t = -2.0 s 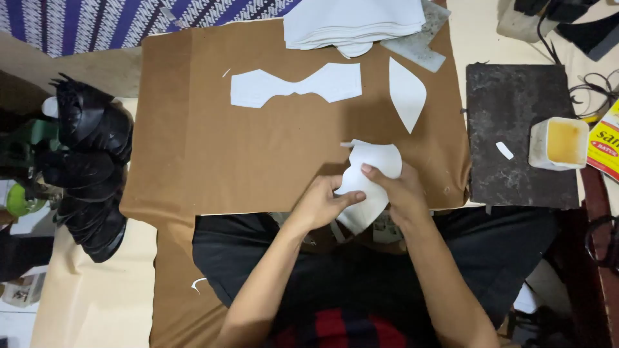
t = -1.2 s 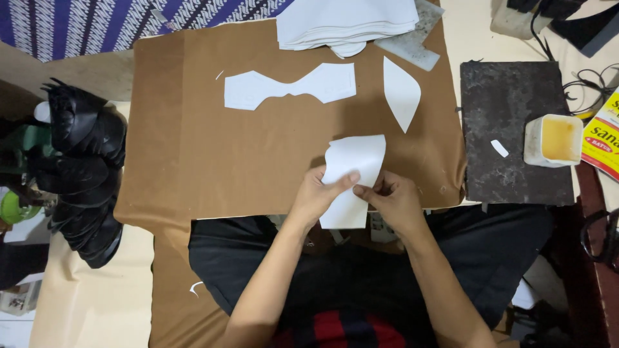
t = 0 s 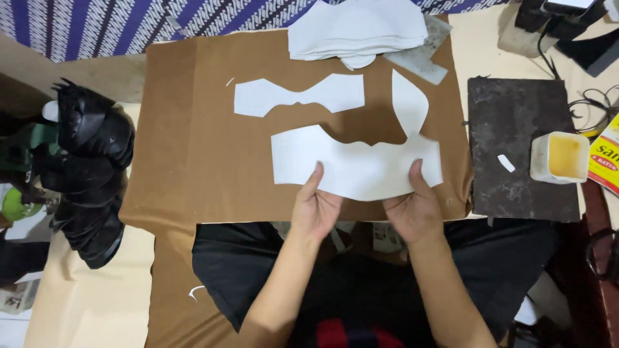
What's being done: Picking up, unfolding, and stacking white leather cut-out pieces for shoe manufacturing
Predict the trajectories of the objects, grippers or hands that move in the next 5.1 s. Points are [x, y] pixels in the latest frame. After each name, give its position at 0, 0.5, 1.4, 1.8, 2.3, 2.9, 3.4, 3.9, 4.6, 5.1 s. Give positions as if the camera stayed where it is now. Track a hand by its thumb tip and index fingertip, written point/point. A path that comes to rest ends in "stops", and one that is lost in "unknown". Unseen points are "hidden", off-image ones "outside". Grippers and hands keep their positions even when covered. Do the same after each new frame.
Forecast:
wide white notched leather panel: [360, 168] [371, 168] [357, 87] [348, 6] [350, 19] stops
white bow-shaped leather cut-out: [300, 97] [300, 97] [300, 97] [300, 97] [289, 93] [330, 159] [343, 175] [348, 172] [346, 165] [348, 166]
white leaf-shaped leather cut-out: [409, 104] [409, 104] [409, 104] [409, 104] [398, 99] [409, 129] [417, 146] [410, 181] [406, 166] [392, 172]
left hand: [315, 162]/[328, 150] [269, 170]/[305, 146] [298, 96]/[297, 102] [283, 26]/[292, 43] [306, 111]/[308, 85] [354, 171]/[355, 173] [354, 185]/[333, 176] [344, 183]/[335, 179] [345, 169]/[348, 164] [345, 174]/[347, 166]
right hand: [423, 164]/[406, 153] [443, 158]/[420, 140] [399, 86]/[413, 90] [408, 18]/[410, 26] [389, 115]/[425, 94] [405, 135]/[415, 132] [435, 136]/[420, 144] [418, 168]/[403, 156] [422, 166]/[397, 160] [396, 175]/[391, 170]

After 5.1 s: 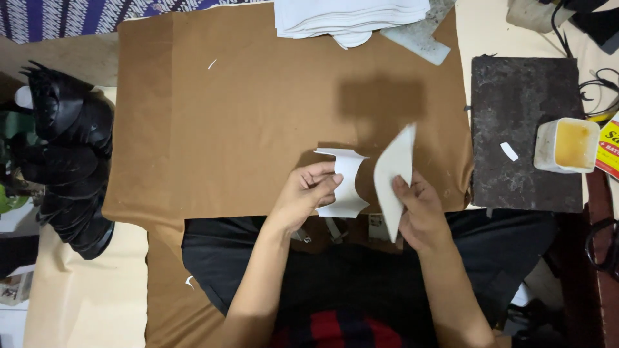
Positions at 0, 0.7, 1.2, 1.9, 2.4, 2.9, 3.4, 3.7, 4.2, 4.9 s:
white bow-shaped leather cut-out: [345, 176] [345, 175] [346, 176] [346, 182] [350, 185] [352, 190] stops
white leaf-shaped leather cut-out: [394, 180] [383, 180] [382, 179] [382, 184] [375, 206] [371, 212] [368, 216] [365, 221] stops
left hand: [342, 180]/[345, 169] [342, 189]/[350, 173] [342, 190]/[351, 173] [353, 205]/[353, 177] [348, 211]/[351, 185] [347, 217]/[348, 201] [354, 222]/[327, 214] [355, 219]/[327, 216] [356, 223]/[339, 219] [358, 216]/[355, 208]
right hand: [397, 177]/[392, 169] [371, 196]/[382, 179] [369, 194]/[380, 178] [365, 196]/[377, 179] [366, 209]/[371, 206] [365, 217]/[370, 218] [363, 221]/[365, 220] [367, 225]/[367, 220] [365, 223]/[370, 223] [368, 218]/[380, 228]

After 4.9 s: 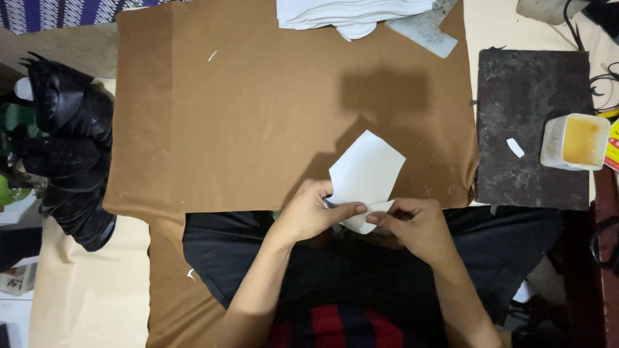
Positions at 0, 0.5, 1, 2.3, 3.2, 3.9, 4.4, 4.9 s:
white bow-shaped leather cut-out: [361, 189] [357, 188] [360, 190] [348, 174] [351, 186] [349, 185] [347, 182] [343, 180]
white leaf-shaped leather cut-out: [367, 217] [363, 219] [361, 221] [371, 189] [380, 198] [380, 183] [377, 179] [371, 177]
left hand: [361, 212]/[358, 204] [370, 211]/[358, 199] [367, 214]/[353, 197] [352, 183]/[356, 173] [351, 177]/[334, 201] [360, 184]/[354, 193] [359, 175]/[356, 179] [368, 198]/[348, 165]
right hand: [371, 213]/[383, 224] [362, 217]/[378, 228] [370, 207]/[384, 216] [369, 192]/[370, 175] [370, 193]/[372, 179] [369, 192]/[377, 171] [376, 201]/[387, 168] [376, 191]/[384, 165]

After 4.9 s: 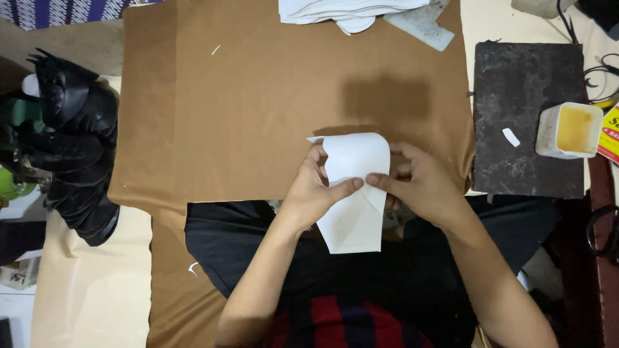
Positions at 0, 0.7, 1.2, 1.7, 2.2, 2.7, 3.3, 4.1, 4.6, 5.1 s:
white bow-shaped leather cut-out: [339, 168] [332, 164] [334, 173] [336, 169] [343, 170] [371, 184] [360, 178] [368, 167] [346, 168] [349, 158]
white leaf-shaped leather cut-out: [367, 164] [359, 160] [362, 172] [364, 166] [373, 171] [394, 192] [372, 191] [395, 167] [372, 166] [373, 162]
left hand: [363, 184]/[343, 153] [352, 175]/[333, 144] [357, 184]/[350, 181] [365, 183]/[357, 182] [361, 183]/[357, 183] [362, 207]/[346, 205] [336, 190]/[322, 192] [377, 189]/[357, 197] [374, 173]/[361, 180] [353, 158]/[348, 158]
right hand: [371, 178]/[379, 154] [362, 199]/[363, 182] [371, 190]/[371, 197] [359, 190]/[373, 208] [362, 195]/[362, 186] [378, 182]/[383, 161] [369, 188]/[389, 195] [369, 168]/[379, 157] [363, 185]/[365, 176] [358, 205]/[365, 199]

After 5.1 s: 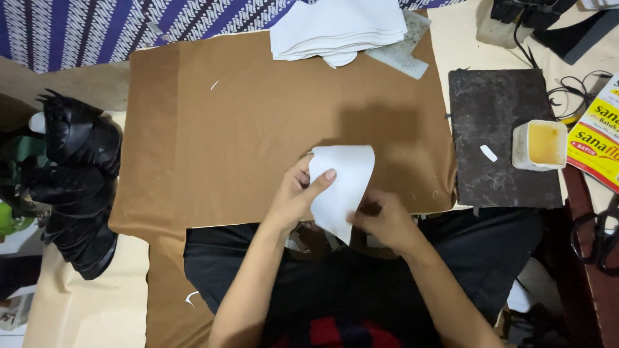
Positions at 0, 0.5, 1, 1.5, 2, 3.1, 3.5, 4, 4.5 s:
white bow-shaped leather cut-out: [331, 169] [351, 160] [344, 124] [336, 131] stops
white leaf-shaped leather cut-out: [353, 174] [358, 182] [346, 140] [343, 147] [339, 153] stops
left hand: [334, 170]/[330, 171] [289, 188]/[293, 169] [293, 131]/[282, 135] [346, 165]/[346, 134] [328, 162]/[323, 136] [355, 165]/[352, 132] [336, 168]/[321, 145] [321, 172]/[315, 145] [315, 177]/[301, 153]
right hand: [343, 217]/[350, 211] [397, 143]/[405, 134] [399, 120]/[415, 110] [329, 156]/[338, 131] [354, 173]/[362, 131] [346, 170]/[358, 134] [349, 174]/[373, 144] [313, 162]/[325, 128] [353, 189]/[363, 155]

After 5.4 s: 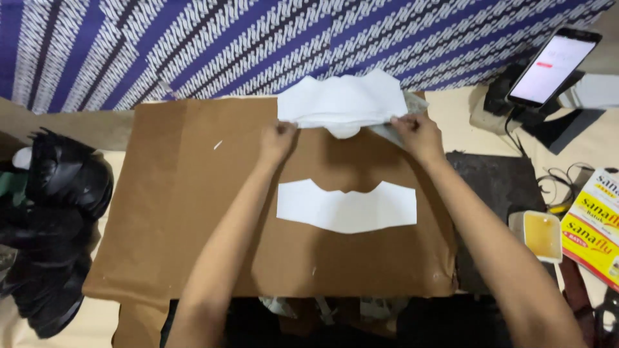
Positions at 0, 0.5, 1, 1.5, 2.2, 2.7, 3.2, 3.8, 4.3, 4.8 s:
wide white notched leather panel: [341, 96] [340, 93] [348, 99] [349, 88] [349, 177] [348, 210] [347, 202] [345, 222] stops
left hand: [296, 124]/[290, 126] [303, 99]/[288, 103] [283, 96]/[280, 92] [299, 95]/[290, 97] [279, 179]/[279, 174] [285, 200]/[278, 201] [291, 196]/[280, 195] [287, 134]/[281, 136] [300, 120]/[280, 117] [286, 113]/[279, 117]
right hand: [391, 123]/[403, 122] [379, 91]/[406, 83] [409, 87]/[421, 78] [397, 89]/[408, 91] [417, 170]/[428, 167] [408, 206]/[422, 202] [407, 201]/[419, 193] [397, 144]/[409, 139] [373, 115]/[392, 114] [388, 104]/[395, 107]

